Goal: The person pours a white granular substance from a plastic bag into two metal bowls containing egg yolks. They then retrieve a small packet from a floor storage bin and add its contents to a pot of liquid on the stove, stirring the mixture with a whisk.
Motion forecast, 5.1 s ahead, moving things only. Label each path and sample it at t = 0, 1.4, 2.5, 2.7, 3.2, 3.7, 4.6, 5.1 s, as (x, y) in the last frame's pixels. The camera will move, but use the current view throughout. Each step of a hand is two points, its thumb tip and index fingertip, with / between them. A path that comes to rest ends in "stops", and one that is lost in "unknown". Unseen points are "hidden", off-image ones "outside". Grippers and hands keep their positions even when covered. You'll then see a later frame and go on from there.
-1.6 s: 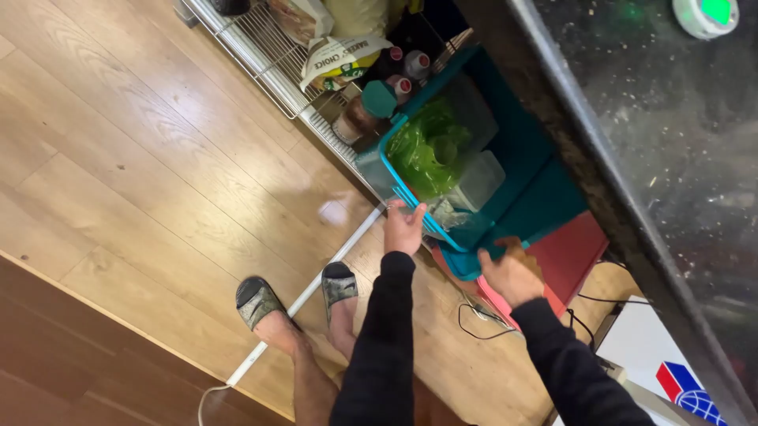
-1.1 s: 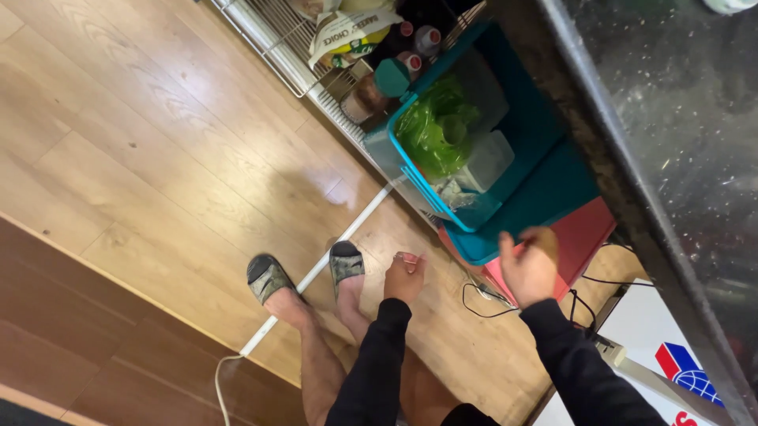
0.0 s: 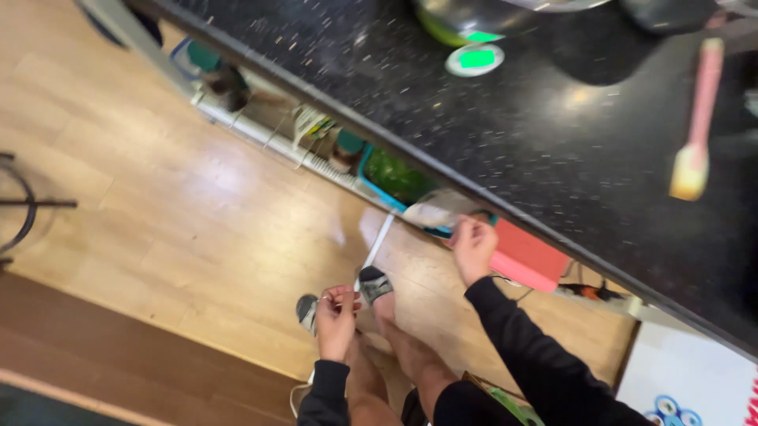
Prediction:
plastic bag of white sugar: (441, 211) outside outside outside outside outside outside outside
left hand: (348, 289)/(348, 292) outside outside outside outside outside outside outside
right hand: (467, 219)/(451, 227) outside outside outside outside outside outside outside

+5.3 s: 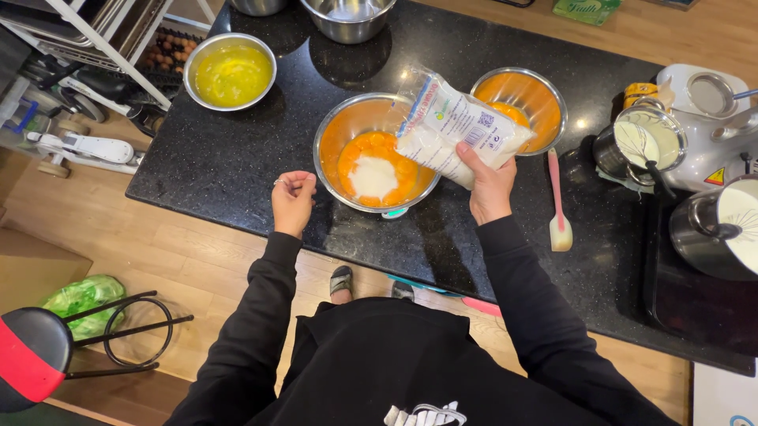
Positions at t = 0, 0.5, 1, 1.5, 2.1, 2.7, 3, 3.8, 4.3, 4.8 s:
left hand: (313, 177)/(307, 176) (309, 169)/(304, 170) (355, 122)/(353, 113) (376, 121)/(376, 119) (341, 137)/(337, 136) (316, 159)/(311, 158) (320, 150)/(318, 148) (318, 162)/(316, 157) stops

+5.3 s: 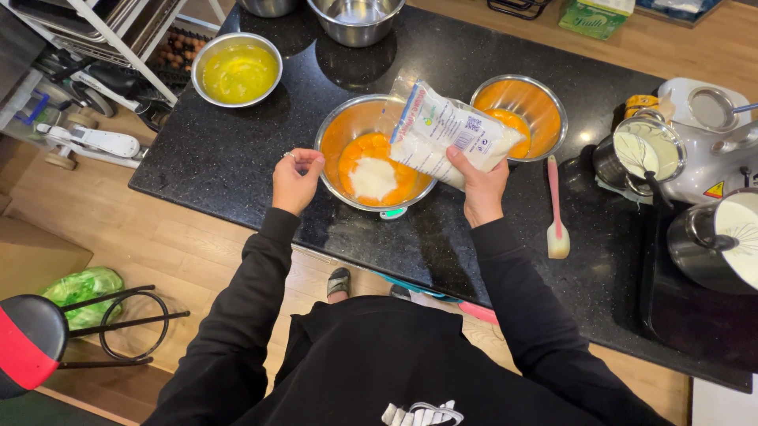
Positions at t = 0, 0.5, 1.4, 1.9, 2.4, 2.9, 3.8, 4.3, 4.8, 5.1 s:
left hand: (321, 159)/(319, 156) (320, 162)/(318, 159) (318, 161)/(317, 157) (317, 160)/(315, 156) (318, 164)/(311, 158) (317, 166)/(308, 160) (314, 169)/(306, 165) (316, 166)/(306, 166) (316, 167)/(307, 167) (319, 168)/(312, 172)

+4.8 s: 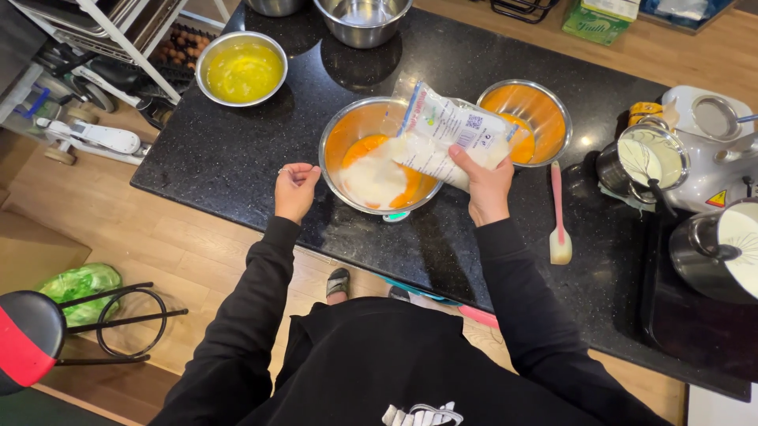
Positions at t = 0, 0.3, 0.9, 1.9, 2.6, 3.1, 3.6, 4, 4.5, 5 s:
plastic bag of white sugar: (452, 136) (451, 132) (446, 135) (445, 121) (490, 78) (597, 106) (600, 140) (524, 123) (490, 132) (485, 132)
large metal bowl of egg yolks: (380, 155) (380, 155) (380, 155) (377, 154) (395, 106) (443, 55) stops
smaller metal bowl of egg yolks: (523, 123) (523, 123) (523, 123) (523, 123) (523, 123) (523, 123) (482, 150) (403, 153) (375, 153) (375, 153)
left hand: (317, 168)/(308, 168) (321, 169)/(313, 172) (321, 170)/(314, 174) (336, 162)/(328, 172) (363, 142)/(353, 133) (434, 103)/(424, 118) (444, 177)/(435, 172) (368, 187)/(355, 179) (352, 200)/(356, 221) (416, 237)/(396, 232)
right hand: (435, 140)/(474, 129) (437, 135)/(473, 126) (431, 139)/(470, 126) (444, 128)/(471, 121) (499, 90)/(489, 90) (602, 115)/(586, 114) (607, 149)/(600, 152) (534, 139)/(542, 130) (498, 140)/(508, 131) (491, 137)/(504, 132)

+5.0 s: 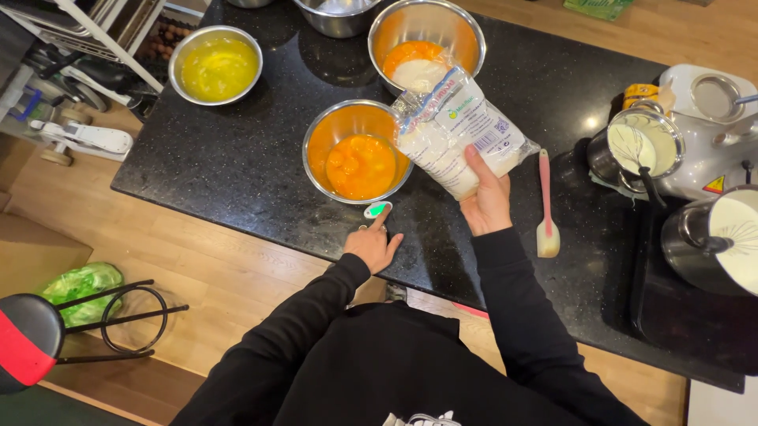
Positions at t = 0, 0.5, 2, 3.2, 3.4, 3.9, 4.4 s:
plastic bag of white sugar: (461, 133) (455, 129) (422, 129) (426, 130) (425, 132) (419, 131) (419, 135)
left hand: (400, 238)/(381, 232) (397, 255)/(369, 262) (291, 179)/(294, 196) (302, 186)/(302, 188) stops
right hand: (465, 138)/(481, 131) (454, 134)/(480, 128) (404, 141)/(449, 119) (406, 138)/(451, 124) (404, 141)/(450, 124) (404, 146)/(447, 124) (406, 147)/(448, 127)

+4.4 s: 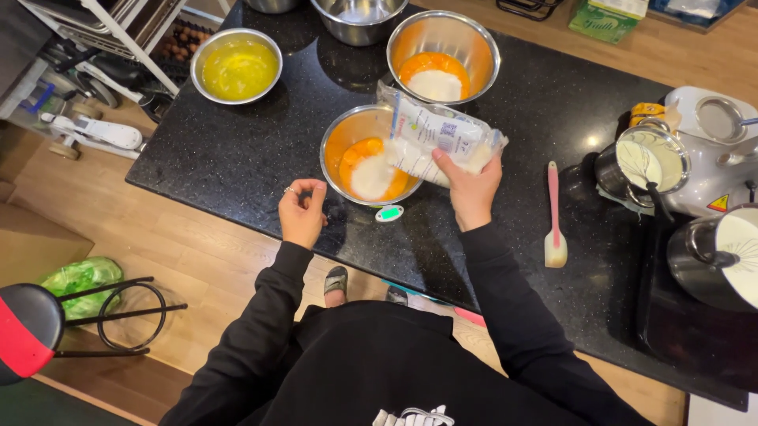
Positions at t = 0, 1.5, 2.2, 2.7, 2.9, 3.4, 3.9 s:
right hand: (426, 149)/(467, 132) (432, 134)/(470, 127) stops

